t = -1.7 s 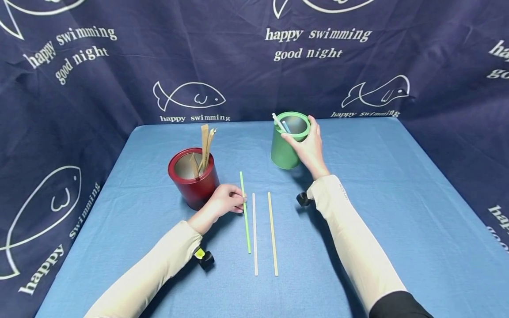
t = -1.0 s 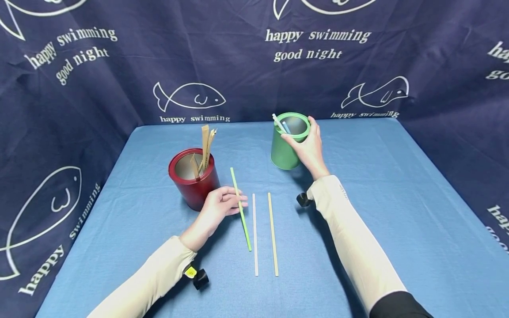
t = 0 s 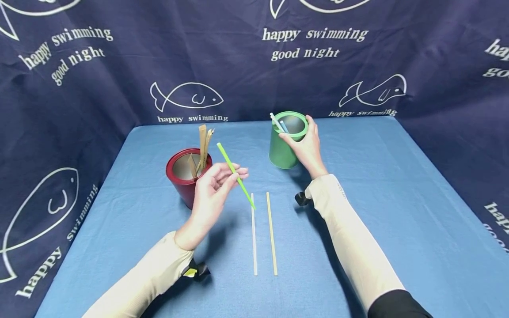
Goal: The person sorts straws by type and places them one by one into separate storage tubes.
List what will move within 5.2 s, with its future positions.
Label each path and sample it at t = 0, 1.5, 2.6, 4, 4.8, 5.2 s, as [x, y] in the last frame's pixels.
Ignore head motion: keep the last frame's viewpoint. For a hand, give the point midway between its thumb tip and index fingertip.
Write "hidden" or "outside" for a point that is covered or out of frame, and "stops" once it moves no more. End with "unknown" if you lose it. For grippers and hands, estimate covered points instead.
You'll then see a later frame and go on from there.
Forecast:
green straw: [237, 177] [255, 122] [274, 121] hidden hidden hidden
left hand: [243, 172] [261, 118] [280, 116] [256, 146] [261, 179] [260, 188]

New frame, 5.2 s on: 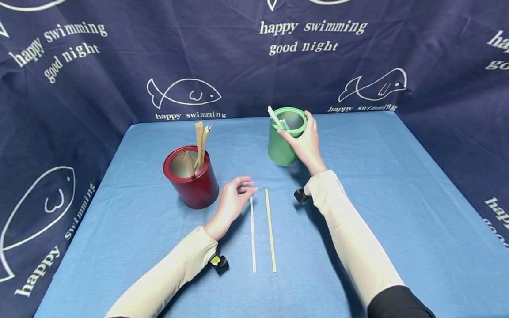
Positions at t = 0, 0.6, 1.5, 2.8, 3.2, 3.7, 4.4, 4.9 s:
pale pink straw: [253, 231] [253, 231] [253, 231] [252, 230] [251, 229] [245, 223] [245, 207] [241, 174]
left hand: [258, 184] [258, 196] [258, 215] [257, 214] [257, 213] [256, 205] [252, 192] [247, 169]

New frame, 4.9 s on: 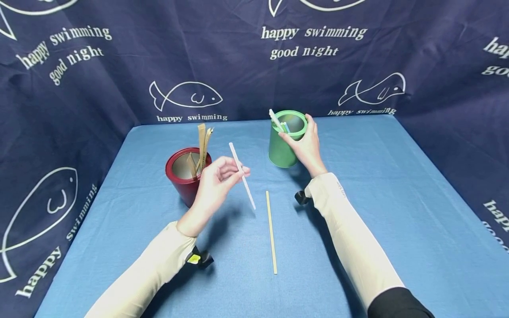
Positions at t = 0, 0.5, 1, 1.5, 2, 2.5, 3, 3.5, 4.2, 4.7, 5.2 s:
pale pink straw: [243, 176] [243, 153] [249, 138] [261, 130] [269, 124] [273, 121] [278, 123] hidden hidden hidden hidden
left hand: [248, 171] [247, 151] [250, 138] [264, 129] [275, 123] [280, 120] [282, 120] [273, 124] [271, 155] [272, 171] [274, 196]

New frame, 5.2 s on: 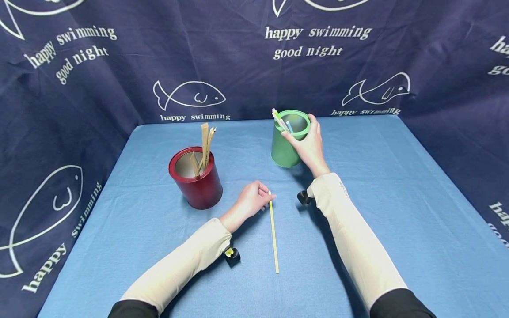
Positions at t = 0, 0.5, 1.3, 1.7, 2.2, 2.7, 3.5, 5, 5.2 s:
yellow straw: [274, 231] [274, 231] [273, 232] [271, 229] [269, 218] [265, 206] [250, 136] [279, 121] [281, 122]
left hand: [277, 196] [278, 210] [279, 215] [275, 212] [273, 197] [268, 188] [250, 127] [282, 114] [284, 117]

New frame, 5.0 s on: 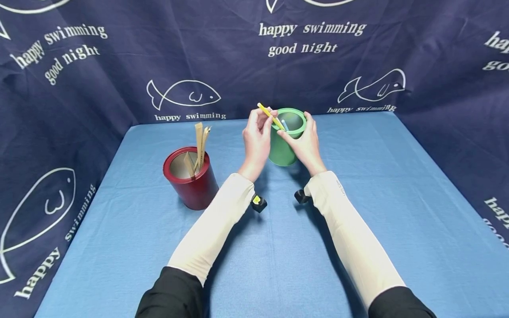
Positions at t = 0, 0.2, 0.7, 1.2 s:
left hand: [277, 112] [279, 115] [278, 118] [274, 134]

